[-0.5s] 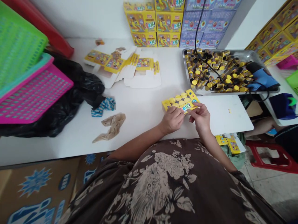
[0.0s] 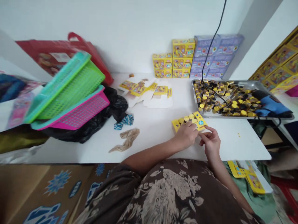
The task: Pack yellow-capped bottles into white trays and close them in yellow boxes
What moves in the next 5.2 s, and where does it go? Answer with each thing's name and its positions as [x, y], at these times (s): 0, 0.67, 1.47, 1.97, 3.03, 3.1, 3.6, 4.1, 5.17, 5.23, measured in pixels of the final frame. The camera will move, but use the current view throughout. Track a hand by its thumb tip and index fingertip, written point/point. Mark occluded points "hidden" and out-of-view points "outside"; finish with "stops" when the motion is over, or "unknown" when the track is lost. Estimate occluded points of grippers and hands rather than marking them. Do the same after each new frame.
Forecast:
yellow box filled with bottles: [189, 123] [173, 97] [161, 48] stops
yellow folding window box: [161, 91] [161, 91] [161, 91] [161, 91] [162, 92] [162, 91] [162, 92] hidden [184, 133] [183, 133]
left hand: [196, 132]/[194, 134] [174, 103]/[175, 88] [161, 38]/[148, 39] [171, 68]/[167, 58] [166, 93]/[163, 92] stops
right hand: [199, 132]/[205, 128] [205, 135]/[206, 138] [204, 140]/[204, 143] [204, 135]/[203, 139] [203, 136]/[205, 138] [203, 137]/[205, 138] [203, 137]/[204, 139] [203, 134]/[204, 138] [199, 116]/[207, 118] [199, 118]/[206, 119]

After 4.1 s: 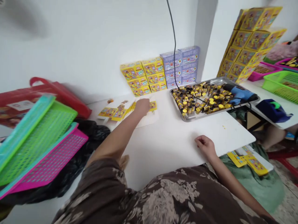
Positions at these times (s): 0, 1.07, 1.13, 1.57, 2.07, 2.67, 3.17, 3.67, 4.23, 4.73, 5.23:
yellow folding window box: hidden [173, 144] [173, 144] [174, 154] [224, 167] [212, 153] [205, 151] [206, 147] [209, 147] [210, 148] [210, 153]
right hand: [194, 138]/[196, 142] [182, 124]/[189, 124] [183, 126]/[189, 124] [185, 137]/[191, 135] [233, 168]/[243, 169] [213, 152]/[219, 159] [217, 152]/[214, 149] [217, 137]/[222, 134] [218, 145]/[217, 133] [214, 144]/[214, 132] [220, 135]/[221, 140]

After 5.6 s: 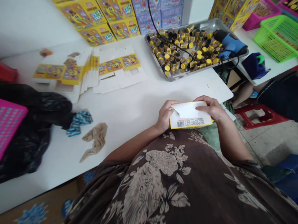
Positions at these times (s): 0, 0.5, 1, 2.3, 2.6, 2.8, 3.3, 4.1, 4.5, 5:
yellow folding window box: [190, 116] [191, 118] [195, 126] [134, 98] [114, 98] [95, 100] [77, 98] stops
yellow folding window box: [119, 67] [119, 67] [119, 67] [119, 67] [119, 67] [114, 68] [113, 67] [156, 74] [175, 102] [168, 110]
left hand: [173, 108]/[178, 104] [182, 112]/[178, 107] [190, 113]/[183, 110] [110, 94]/[110, 96] [88, 97]/[86, 98] [67, 97]/[63, 101] [131, 106]/[128, 105] unknown
right hand: [195, 109]/[195, 103] [195, 115]/[194, 108] [197, 119]/[199, 114] [150, 83]/[149, 80] [140, 77]/[144, 70] [136, 77]/[139, 70] [124, 60]/[129, 61] [185, 74]/[193, 73] [182, 84]/[189, 78] [178, 94]/[192, 91]

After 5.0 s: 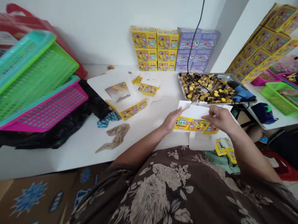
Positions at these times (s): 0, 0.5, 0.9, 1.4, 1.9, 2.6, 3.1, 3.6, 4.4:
yellow folding window box: [197, 124] [219, 137] [220, 138] [224, 143] [228, 151] [268, 133] [235, 139] [214, 138] [205, 135]
left hand: [186, 109]/[188, 113] [202, 121]/[198, 125] [203, 119]/[204, 121] [222, 124]/[216, 120] [225, 102]/[218, 104] [232, 88]/[236, 85] [225, 119]/[232, 120] [194, 154]/[188, 134] [192, 138]/[192, 129]
right hand: [199, 116]/[211, 117] [228, 140]/[228, 147] [230, 142]/[230, 149] [226, 154]/[222, 156] [220, 148]/[232, 151] [237, 109]/[245, 119] [231, 117]/[226, 124] [203, 146]/[205, 147] [199, 132]/[199, 136]

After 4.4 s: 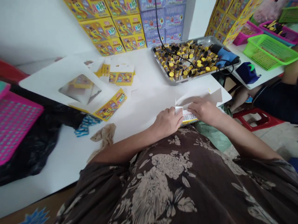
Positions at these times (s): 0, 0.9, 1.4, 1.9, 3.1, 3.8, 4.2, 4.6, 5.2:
yellow folding window box: [193, 111] [195, 105] [193, 108] [194, 110] [195, 107] [191, 110] [193, 112] [207, 116] [176, 106]
left hand: [182, 117]/[181, 108] [190, 119]/[183, 99] [185, 117]/[187, 107] [187, 119]/[183, 115] [188, 111]/[184, 96] [182, 107]/[181, 101] [184, 99]/[179, 103] [201, 95]/[197, 105] [182, 125]/[185, 113]
right hand: [188, 110]/[189, 113] [201, 101]/[202, 92] [200, 99]/[197, 96] [196, 105]/[196, 99] [202, 87]/[194, 93] [193, 107]/[188, 98] [193, 109]/[191, 101] [214, 99]/[215, 96] [191, 105]/[188, 90]

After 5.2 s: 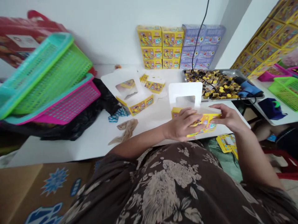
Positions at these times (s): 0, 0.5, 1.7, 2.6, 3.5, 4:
yellow folding window box: [195, 119] [174, 107] [182, 110] stops
handful of yellow-capped bottles: hidden hidden hidden [207, 93] [183, 106] [179, 105]
left hand: [198, 137]/[203, 127] [164, 104]/[156, 101] [172, 103]/[169, 104] [174, 106]/[172, 101] [184, 106]/[175, 103] [174, 107]/[178, 101]
right hand: [210, 121]/[209, 108] [192, 108]/[190, 104] [194, 91]/[196, 90] [202, 84]/[205, 85] [179, 90]/[181, 102] [177, 106]/[177, 103]

